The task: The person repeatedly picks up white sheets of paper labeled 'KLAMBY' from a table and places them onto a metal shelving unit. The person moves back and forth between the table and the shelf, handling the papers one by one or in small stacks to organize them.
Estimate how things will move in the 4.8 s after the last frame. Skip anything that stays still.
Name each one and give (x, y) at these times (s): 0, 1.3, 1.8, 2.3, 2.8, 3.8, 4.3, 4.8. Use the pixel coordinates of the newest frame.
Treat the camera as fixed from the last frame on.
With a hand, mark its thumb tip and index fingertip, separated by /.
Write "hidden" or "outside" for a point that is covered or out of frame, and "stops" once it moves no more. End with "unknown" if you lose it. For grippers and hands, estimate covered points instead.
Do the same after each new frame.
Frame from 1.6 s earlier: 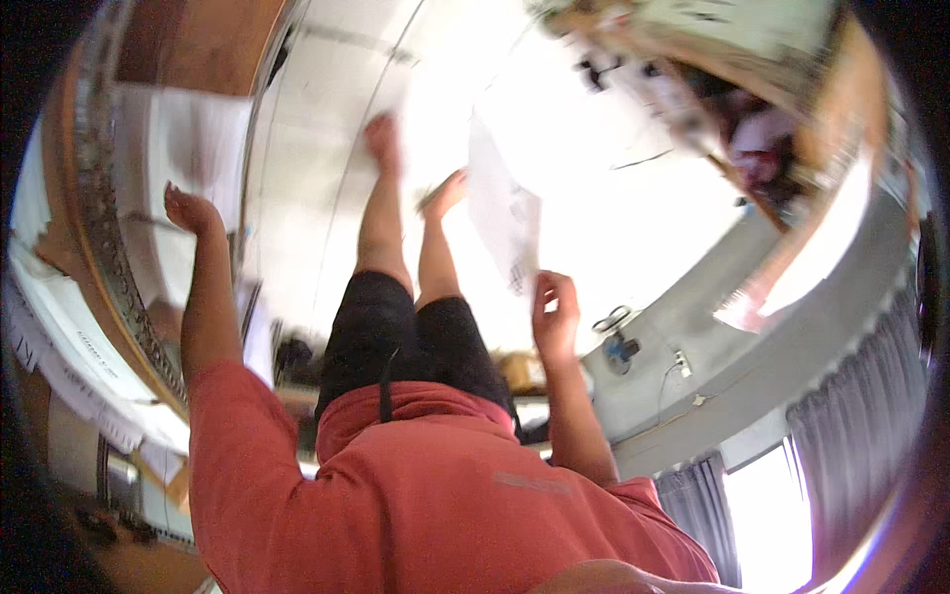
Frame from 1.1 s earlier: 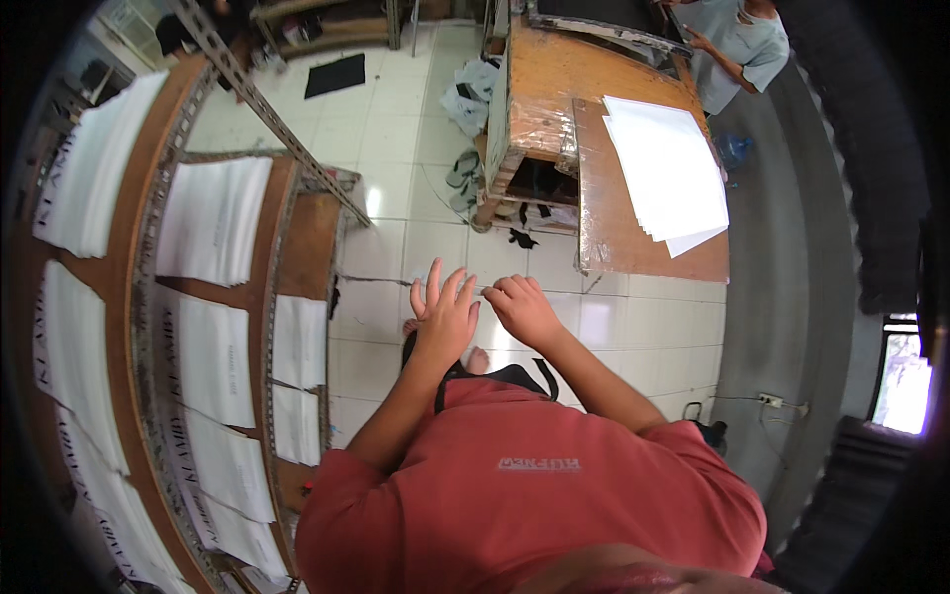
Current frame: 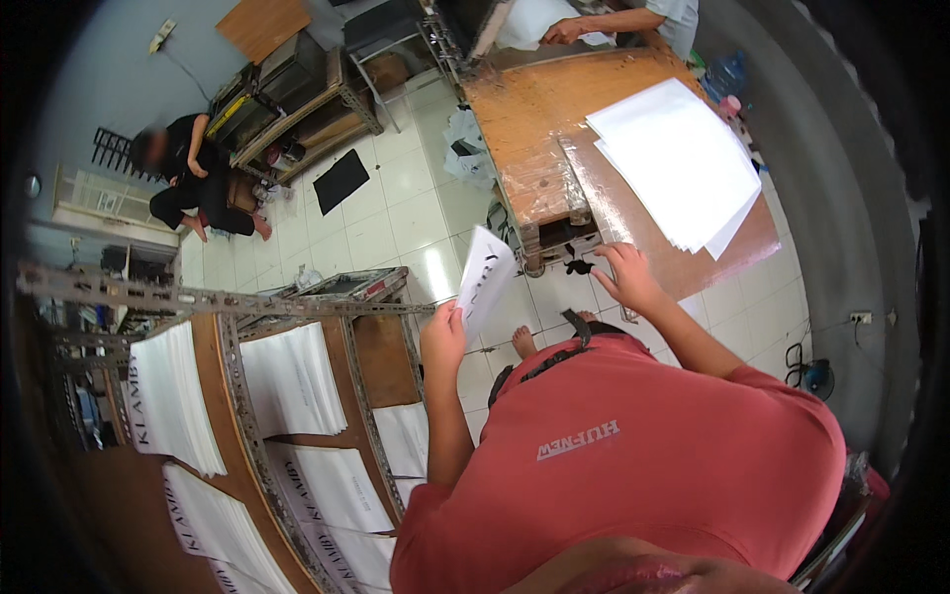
white KLAMBY printed sheet: (484, 276) (508, 372) (548, 502) (544, 541) (465, 531) (400, 496) (378, 501) (388, 496)
white KLAMBY printed sheet: (531, 22) (608, 204) (553, 249) (497, 348) (490, 393) (574, 405) (591, 406) (595, 405)
left hand: (459, 309)/(457, 305) (492, 426)/(485, 420) (549, 515)/(541, 511) (512, 534)/(508, 533) (472, 527)/(470, 524) (368, 499)/(370, 505) (337, 507)/(332, 518) (411, 503)/(420, 520)
right hand: (597, 274)/(601, 256) (588, 129)/(592, 124) (531, 240)/(527, 230) (485, 361)/(485, 346) (476, 385)/(477, 370) (637, 403)/(639, 399) (639, 417)/(642, 415) (645, 416)/(648, 414)

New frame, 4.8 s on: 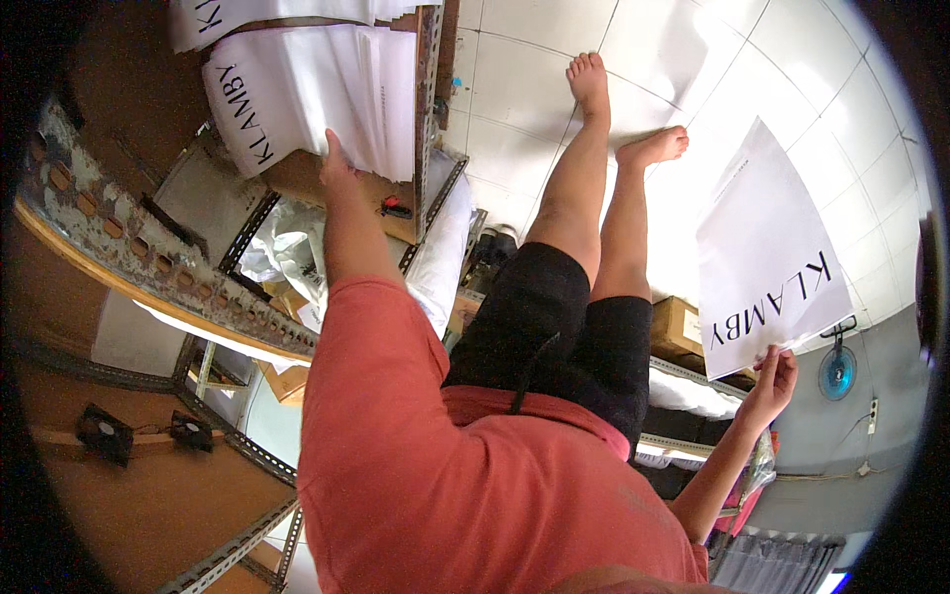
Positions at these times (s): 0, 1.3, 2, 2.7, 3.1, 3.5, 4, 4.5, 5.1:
white KLAMBY printed sheet: (767, 260) hidden hidden hidden hidden hidden hidden hidden (376, 447)

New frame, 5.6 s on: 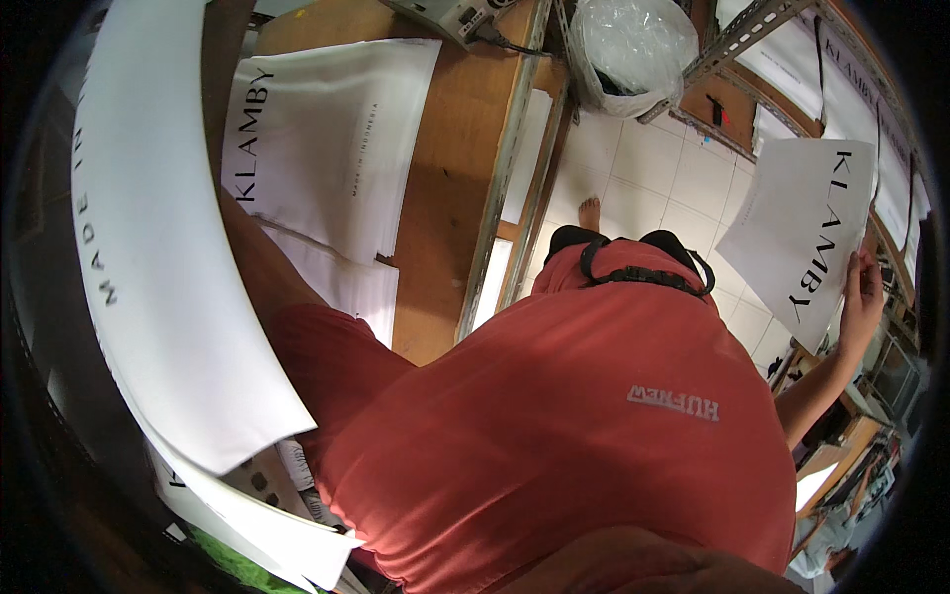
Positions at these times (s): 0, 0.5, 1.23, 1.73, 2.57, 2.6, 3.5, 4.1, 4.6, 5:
white KLAMBY printed sheet: (327, 146) (320, 127) hidden hidden hidden hidden hidden hidden hidden outside
white KLAMBY printed sheet: (797, 235) (787, 228) (866, 209) (866, 352) (902, 373) (902, 374) (904, 391) (897, 361) (889, 352) (821, 378)
white KLAMBY printed sheet: hidden hidden hidden hidden (877, 467) (877, 467) (863, 438) (841, 425) (891, 416) (905, 345)
left hand: (232, 127)/(224, 129) (225, 108)/(211, 109) (851, 183)/(865, 179) (849, 331)/(850, 333) (891, 322)/(889, 318) (892, 321)/(890, 317) (909, 327)/(908, 324) (891, 309)/(889, 307) (848, 293)/(849, 286) (765, 302)/(766, 287)
right hand: (857, 259)/(856, 253) (855, 271)/(856, 261) (853, 219)/(853, 211) (842, 355)/(845, 352) (861, 430)/(855, 428) (863, 433)/(856, 431) (852, 445)/(849, 445) (847, 449)/(846, 450) (894, 431)/(894, 432) (918, 338)/(919, 336)

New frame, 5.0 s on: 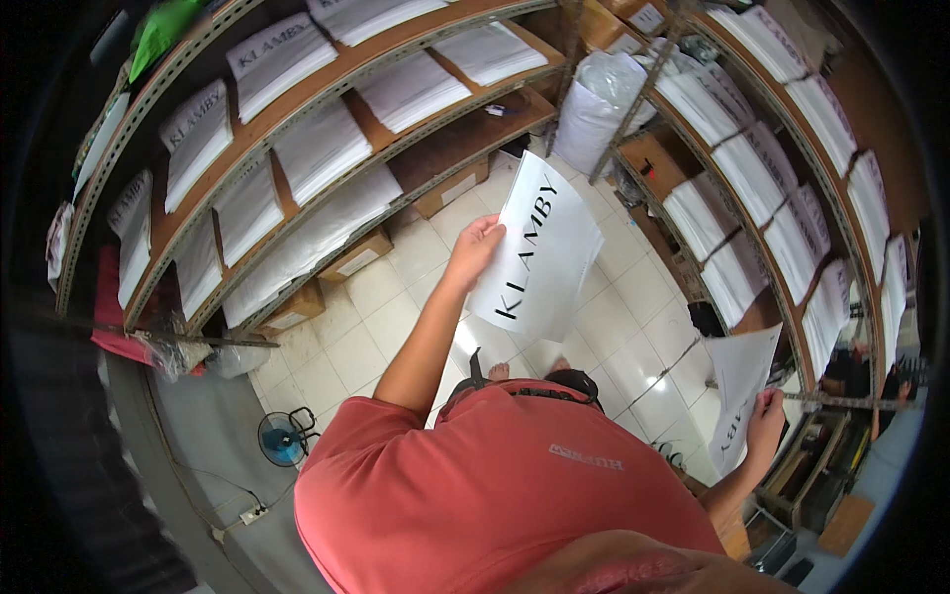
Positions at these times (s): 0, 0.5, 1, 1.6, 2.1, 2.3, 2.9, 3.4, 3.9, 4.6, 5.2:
white KLAMBY printed sheet: (537, 249) (438, 124) (391, 45) (348, 38) (375, 20) (375, 7) (364, 19) stops
white KLAMBY printed sheet: (739, 394) (714, 228) (650, 159) (614, 106) (601, 107) (606, 115) (664, 85) (770, 232) (791, 277) (800, 302) (791, 313)
left hand: (502, 227)/(510, 223) (428, 110)/(426, 113) (350, 3)/(347, 7) (335, 2)/(335, 0) outside (401, 2)/outside (654, 78)/(664, 69) (725, 239)/(728, 244) (758, 264)/(756, 268) (788, 269)/(782, 272) (783, 267)/(778, 271)
right hand: (765, 395)/(766, 396) (729, 197)/(732, 194) (690, 136)/(693, 137) (660, 111)/(669, 118) (666, 122)/(674, 129) (674, 131)/(680, 137) (684, 106)/(683, 100) (730, 253)/(730, 254) (731, 366)/(730, 373) (772, 434)/(768, 436) (766, 430)/(755, 439)

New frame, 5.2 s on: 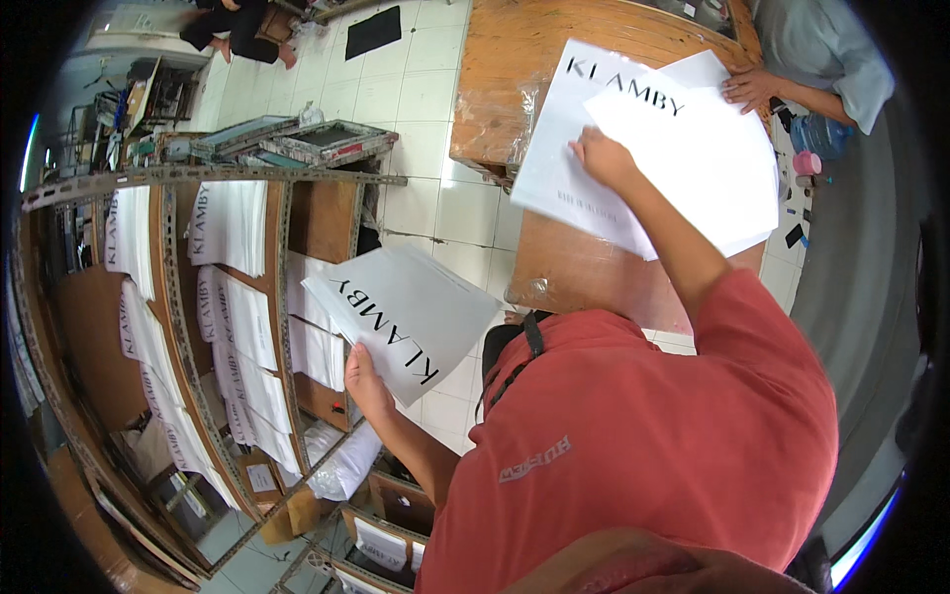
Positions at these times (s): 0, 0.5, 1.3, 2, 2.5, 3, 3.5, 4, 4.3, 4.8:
white KLAMBY printed sheet: (404, 318) (362, 344) (483, 560) (512, 593) outside outside outside outside outside outside
white KLAMBY printed sheet: (601, 146) (616, 155) (436, 331) (414, 490) (393, 518) (398, 514) (419, 523) (420, 521) (422, 507) (453, 539)
left hand: (359, 348)/(366, 340) (378, 362)/(382, 353) (482, 521)/(474, 514) (511, 576)/(511, 575) outside outside outside outside outside (444, 564)/(436, 566)
right hand: (573, 144)/(589, 146) (603, 53)/(598, 56) (429, 331)/(426, 322) (382, 497)/(379, 492) (373, 513)/(370, 509) (382, 513)/(379, 506) (398, 523)/(395, 516) (398, 523)/(395, 514) (397, 506)/(393, 497) (440, 530)/(437, 528)

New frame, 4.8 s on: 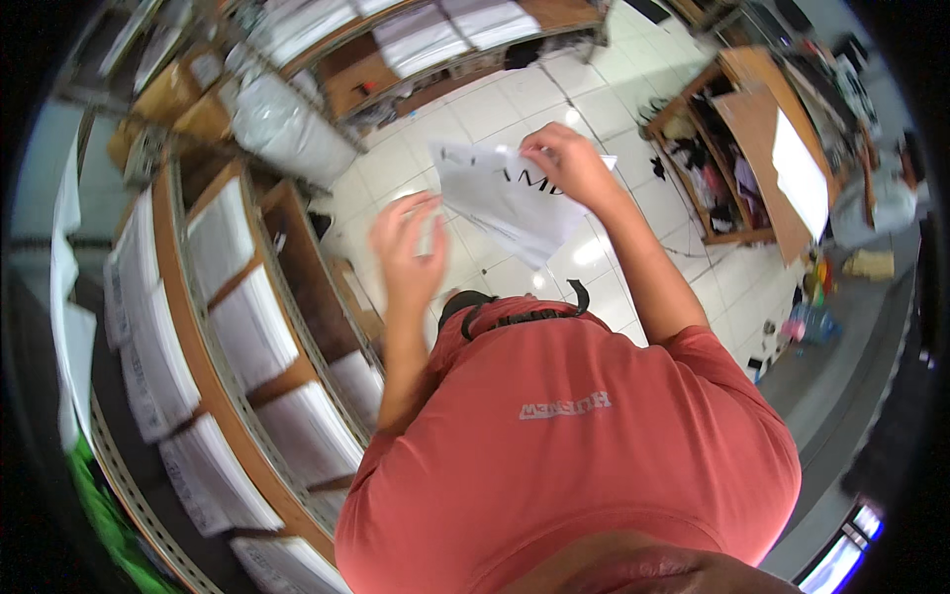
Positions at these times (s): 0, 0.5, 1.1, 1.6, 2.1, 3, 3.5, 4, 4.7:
white KLAMBY printed sheet: (512, 196) (661, 173) (711, 96) (689, 34) (687, 57) (592, 188) (524, 405) (429, 509) (322, 491)
white KLAMBY printed sheet: hidden hidden hidden (780, 118) (744, 129) (706, 74) (542, 96) (441, 201) (367, 241)
left hand: (437, 221)/(434, 200) (640, 154)/(643, 150) (687, 77)/(682, 79) (679, 16)/(674, 21) (669, 31)/(665, 35) (565, 264)/(558, 252) (500, 447)/(493, 448) (428, 523)/(423, 526) (257, 529)/(256, 533)
right hand: (533, 156)/(530, 151) (674, 160)/(675, 157) (760, 140)/(764, 143) (789, 117)/(790, 125) (778, 116)/(778, 117) (689, 63)/(689, 66) (509, 86)/(512, 85) (388, 171)/(390, 169) (358, 201)/(359, 194)

